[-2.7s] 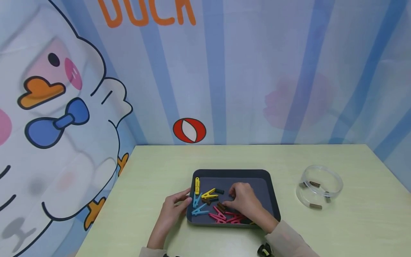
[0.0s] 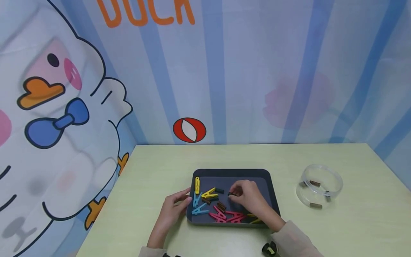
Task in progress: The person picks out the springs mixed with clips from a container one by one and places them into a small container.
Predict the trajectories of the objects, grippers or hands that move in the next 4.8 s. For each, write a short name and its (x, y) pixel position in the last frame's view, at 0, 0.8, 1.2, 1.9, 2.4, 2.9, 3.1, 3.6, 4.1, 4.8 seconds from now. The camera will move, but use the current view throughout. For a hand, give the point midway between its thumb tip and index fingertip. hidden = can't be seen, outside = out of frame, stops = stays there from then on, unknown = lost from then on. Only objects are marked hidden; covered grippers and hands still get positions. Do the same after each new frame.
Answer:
small black spring: (231, 193) (235, 191) (240, 190) (249, 187) (255, 184) (267, 179) (271, 178) (287, 172) (299, 170) (309, 170)
right hand: (227, 190) (231, 188) (236, 187) (243, 184) (250, 181) (260, 177) (264, 175) (279, 170) (291, 168) (300, 168)

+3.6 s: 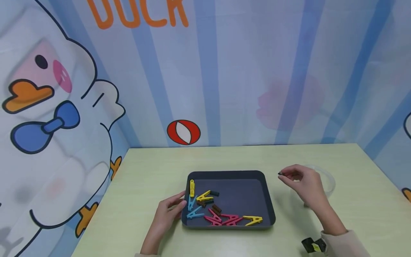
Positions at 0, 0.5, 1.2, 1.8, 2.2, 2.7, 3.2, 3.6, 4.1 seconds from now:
small black spring: (281, 173) (293, 171) (302, 171) (293, 194) stops
right hand: (274, 171) (285, 169) (294, 169) (297, 169) (294, 167) (289, 166) (277, 167) (269, 167) (261, 169)

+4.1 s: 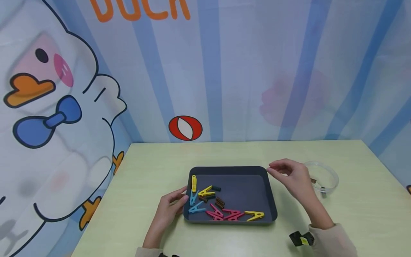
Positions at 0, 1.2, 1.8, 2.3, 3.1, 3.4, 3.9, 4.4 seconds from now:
right hand: (263, 165) (235, 177) (226, 181) (222, 182) (218, 189) (217, 190) stops

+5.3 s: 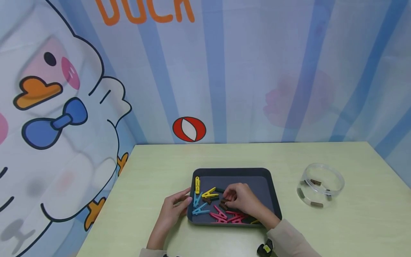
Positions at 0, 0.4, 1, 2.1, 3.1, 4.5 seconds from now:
small brown spring: (224, 201) (225, 201) (225, 199) (232, 197) (237, 192) (247, 184)
right hand: (222, 195) (222, 195) (223, 194) (230, 192) (235, 188) (244, 181)

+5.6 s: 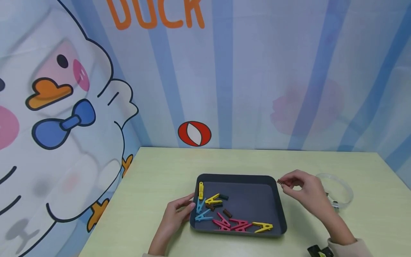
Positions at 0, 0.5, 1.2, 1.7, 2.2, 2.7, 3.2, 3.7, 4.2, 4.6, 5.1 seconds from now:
small brown spring: (281, 182) (301, 180) (317, 181) (325, 182) (322, 211) stops
right hand: (274, 179) (290, 177) (306, 177) (311, 179) (312, 179) (310, 176) (302, 174) (289, 174) (280, 175) (270, 174) (253, 176)

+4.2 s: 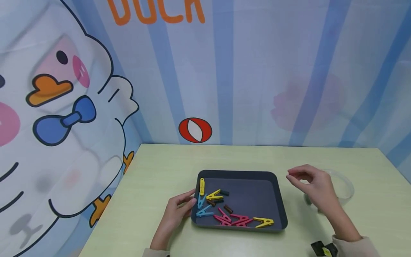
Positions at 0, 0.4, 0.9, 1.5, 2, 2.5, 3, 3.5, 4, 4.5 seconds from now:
right hand: (281, 171) (271, 170) (254, 173) (242, 174) (233, 178) (229, 180) (225, 186) (223, 190) stops

